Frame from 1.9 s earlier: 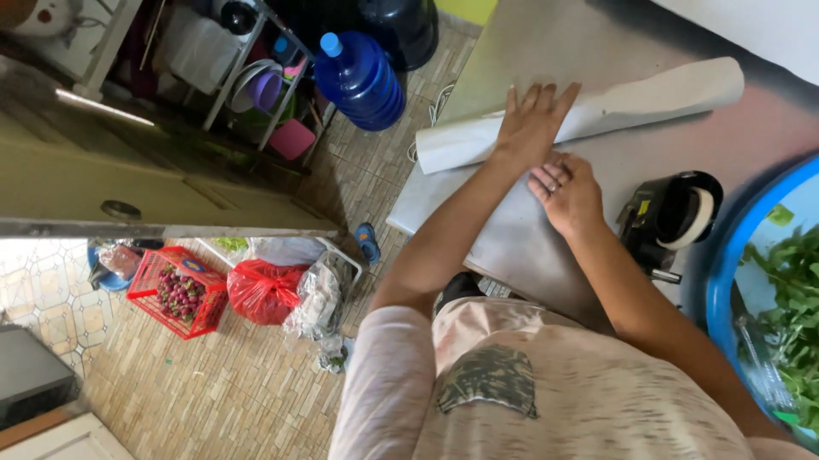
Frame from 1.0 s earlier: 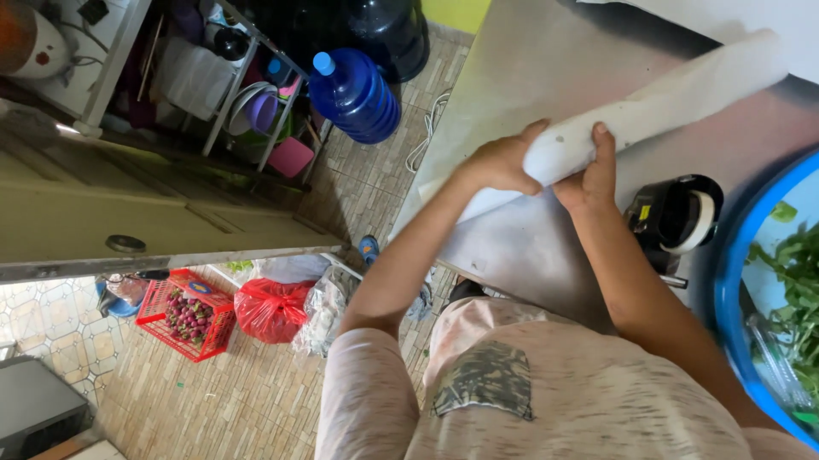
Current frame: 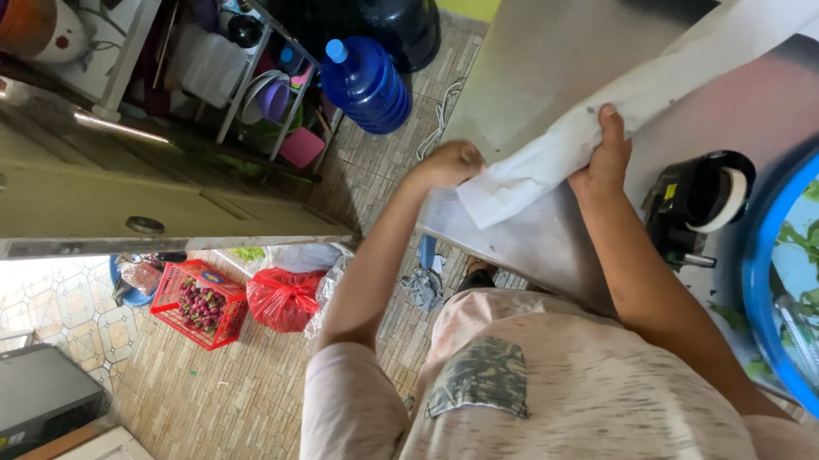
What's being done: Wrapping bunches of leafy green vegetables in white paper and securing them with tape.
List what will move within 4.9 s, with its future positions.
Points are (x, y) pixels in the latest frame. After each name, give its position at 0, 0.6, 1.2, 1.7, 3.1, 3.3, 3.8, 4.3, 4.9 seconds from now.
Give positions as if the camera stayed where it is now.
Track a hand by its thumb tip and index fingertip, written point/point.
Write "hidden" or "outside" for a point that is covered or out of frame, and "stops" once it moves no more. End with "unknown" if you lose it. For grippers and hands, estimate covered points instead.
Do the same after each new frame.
white paper-wrapped vegetable bundle: (633, 100) (640, 102) (634, 104) (634, 103) (584, 131) stops
strip of clear tape: hidden hidden hidden hidden hidden (706, 262) (695, 327) (698, 354) (685, 335)
left hand: (483, 159)/(484, 164) (514, 193)/(511, 134) (510, 197)/(514, 179) (509, 189)/(509, 178) (691, 270)/(681, 240) (685, 266)/(681, 240) (693, 269)/(667, 280) (683, 263)/(699, 269) (684, 268)/(688, 261)
right hand: (608, 101)/(603, 105) (596, 105)/(596, 110) (599, 102)/(593, 111) (596, 109)/(586, 112) (704, 239)/(695, 239) (723, 270)/(711, 278) (703, 398)/(677, 401) (692, 424)/(668, 428) (683, 403)/(663, 405)

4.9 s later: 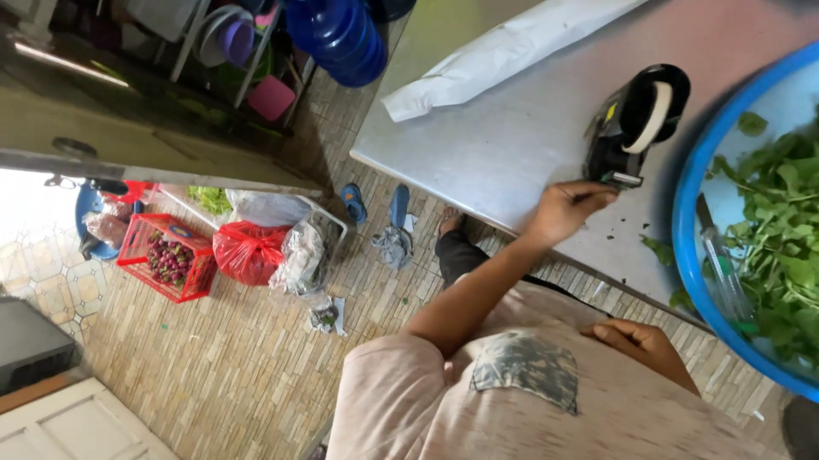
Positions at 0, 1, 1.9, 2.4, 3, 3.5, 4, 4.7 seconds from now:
white paper-wrapped vegetable bundle: (512, 47) (512, 47) (512, 47) (543, 31) (524, 26) (535, 68) (532, 61) (533, 17)
strip of clear tape: (605, 262) (460, 124) (457, 122) (462, 138) (462, 131) hidden hidden hidden
left hand: (612, 196)/(616, 190) (424, 44)/(424, 37) (421, 50)/(419, 51) (446, 119)/(440, 76) (441, 107)/(447, 94) (440, 120)/(448, 109) (440, 117)/(452, 105) (462, 181)/(463, 109)
right hand: (596, 325)/(580, 330) (474, 160)/(464, 171) (477, 163)/(471, 172) (478, 164)/(474, 171) (472, 157)/(465, 159) (478, 118)/(477, 116) (504, 81)/(497, 93) (541, 55)/(503, 52)

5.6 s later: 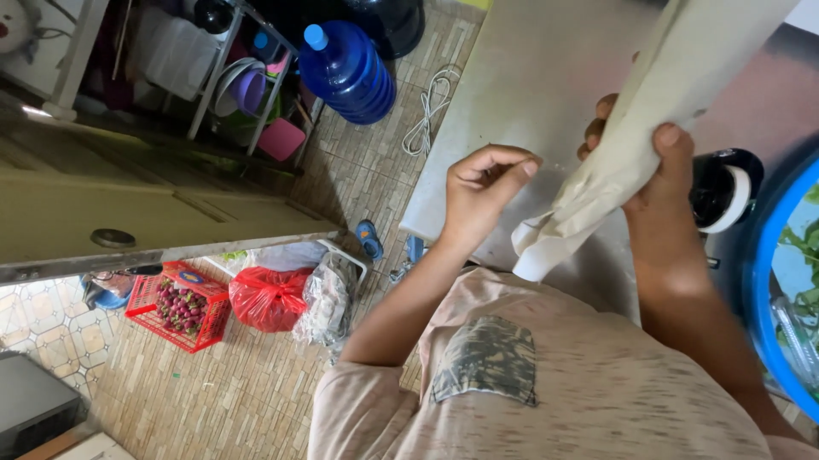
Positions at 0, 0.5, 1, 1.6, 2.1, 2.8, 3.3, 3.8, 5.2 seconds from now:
white paper-wrapped vegetable bundle: (646, 118) (653, 107) (655, 101) (621, 101) (552, 126) (554, 140) stops
strip of clear tape: hidden hidden hidden hidden hidden hidden (738, 284) (743, 386) (660, 272)
left hand: (533, 165)/(535, 160) (581, 201)/(582, 203) (579, 208)/(587, 180) (589, 194)/(568, 134) (455, 167)/(464, 124) (635, 249)/(640, 227) (694, 257)/(691, 235) (712, 262)/(690, 281) (641, 172)/(649, 155)
right hand: (661, 133)/(637, 67) (642, 123)/(618, 100) (647, 104)/(639, 90) (615, 113)/(598, 99) (586, 126)/(580, 131) (728, 256)/(715, 249) (753, 301)/(728, 297) outside (678, 377)/(667, 400)

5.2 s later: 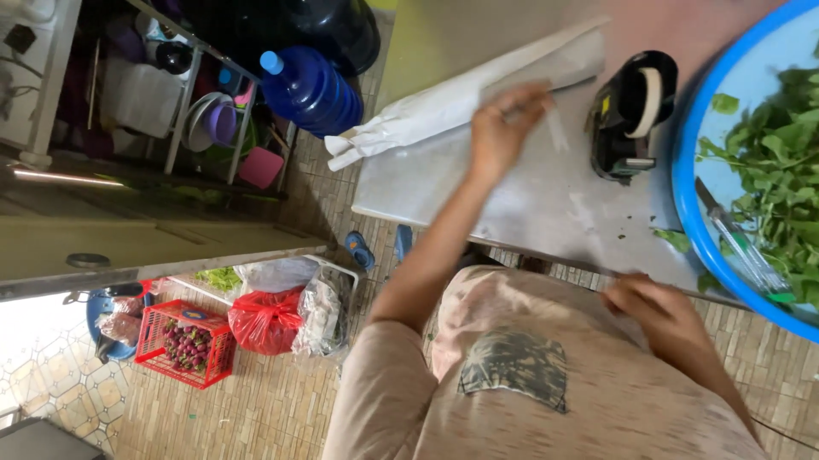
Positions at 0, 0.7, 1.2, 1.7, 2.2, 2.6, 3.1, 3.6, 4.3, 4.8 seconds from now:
white paper-wrapped vegetable bundle: (461, 102) (461, 102) (461, 102) (461, 102) (478, 87) (494, 66) (521, 134) (527, 154) (537, 139) (546, 59)
strip of clear tape: (576, 192) (500, 134) (501, 140) (503, 142) (505, 143) (505, 139) hidden hidden (550, 101) (555, 37)
left hand: (545, 105)/(547, 87) (470, 36)/(470, 35) (470, 63)/(468, 68) (480, 93)/(471, 29) (464, 118)/(470, 74) (476, 104)/(486, 57) (482, 156)/(541, 113) (524, 139)/(549, 141) (530, 98)/(543, 114) (536, 51)/(551, 31)
right hand: (608, 286)/(606, 312) (530, 198)/(517, 209) (528, 200)/(517, 210) (530, 199)/(518, 211) (521, 197)/(519, 203) (527, 179)/(525, 182) (588, 77)/(573, 69) (661, 107)/(606, 57) (564, 121)/(567, 74) (578, 303)/(560, 201)

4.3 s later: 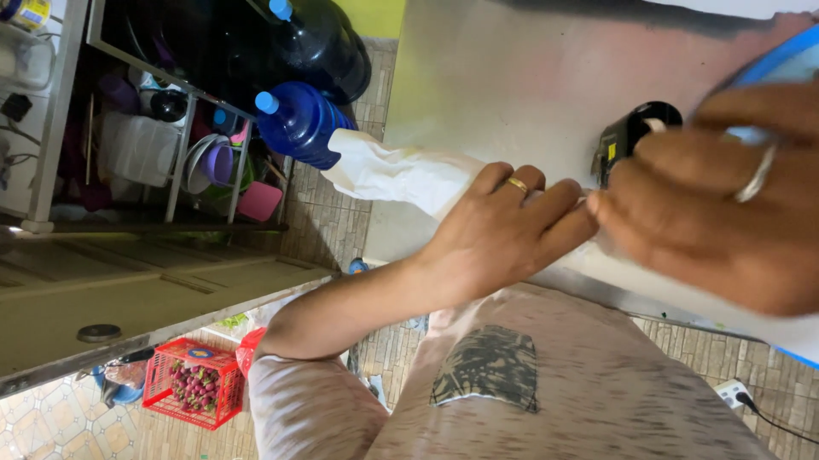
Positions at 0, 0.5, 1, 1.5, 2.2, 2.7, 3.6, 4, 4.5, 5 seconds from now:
white paper-wrapped vegetable bundle: (576, 236) (582, 159) (597, 97) (661, 135) (645, 160) (643, 165) (631, 133) (630, 125) (559, 122) (513, 126)
strip of clear tape: (589, 204) (586, 136) (573, 96) (622, 131) (601, 131) hidden hidden hidden hidden hidden
left hand: (564, 193)/(579, 209) (565, 143)/(584, 134) (544, 147)/(565, 78) (605, 209)/(624, 121) (583, 164)/(596, 135) (574, 78)/(627, 107) (624, 160)/(597, 160) (639, 215)/(643, 202) (558, 167)/(554, 115) (480, 127)/(493, 107)
right hand: (610, 233)/(610, 189) (637, 412)/(611, 310) (619, 197)/(611, 127) (752, 100)/(704, 76) (751, 86)/(717, 78) (743, 94)/(698, 81) (678, 80)/(682, 61) (704, 72)/(702, 57) (587, 96)/(611, 70) (603, 95)/(577, 94)

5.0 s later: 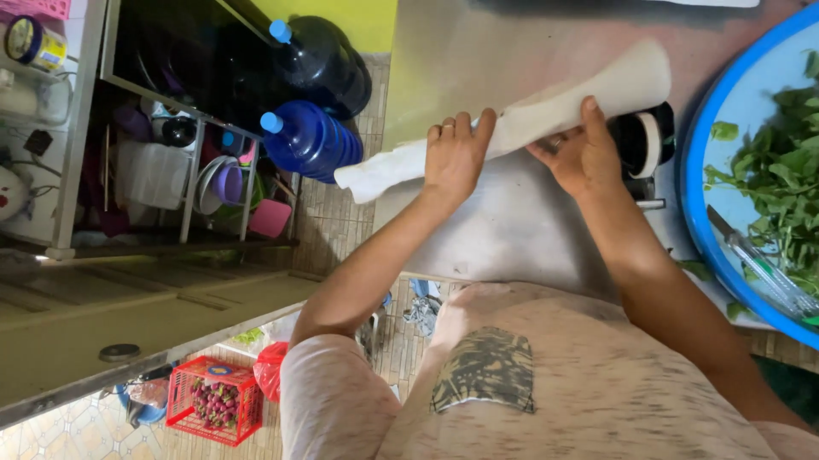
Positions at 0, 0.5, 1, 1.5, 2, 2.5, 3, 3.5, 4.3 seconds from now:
white paper-wrapped vegetable bundle: (509, 130) (495, 150) (461, 165) (469, 174) (455, 176) (458, 171) (467, 173) stops
left hand: (477, 133)/(488, 113) (490, 181)/(492, 127) (527, 179)/(520, 107) (536, 157)/(539, 141) (506, 165)/(513, 157) (532, 150)/(543, 127) (577, 189)/(581, 121) (492, 189)/(470, 154) (646, 195)/(639, 174)
right hand: (595, 94)/(570, 95) (582, 119)/(564, 106) (564, 126)/(570, 121) (561, 151)/(555, 160) (572, 158)/(580, 157) (564, 213)/(558, 201) (735, 218)/(738, 200) (719, 201)/(710, 195) (696, 262)/(677, 271)

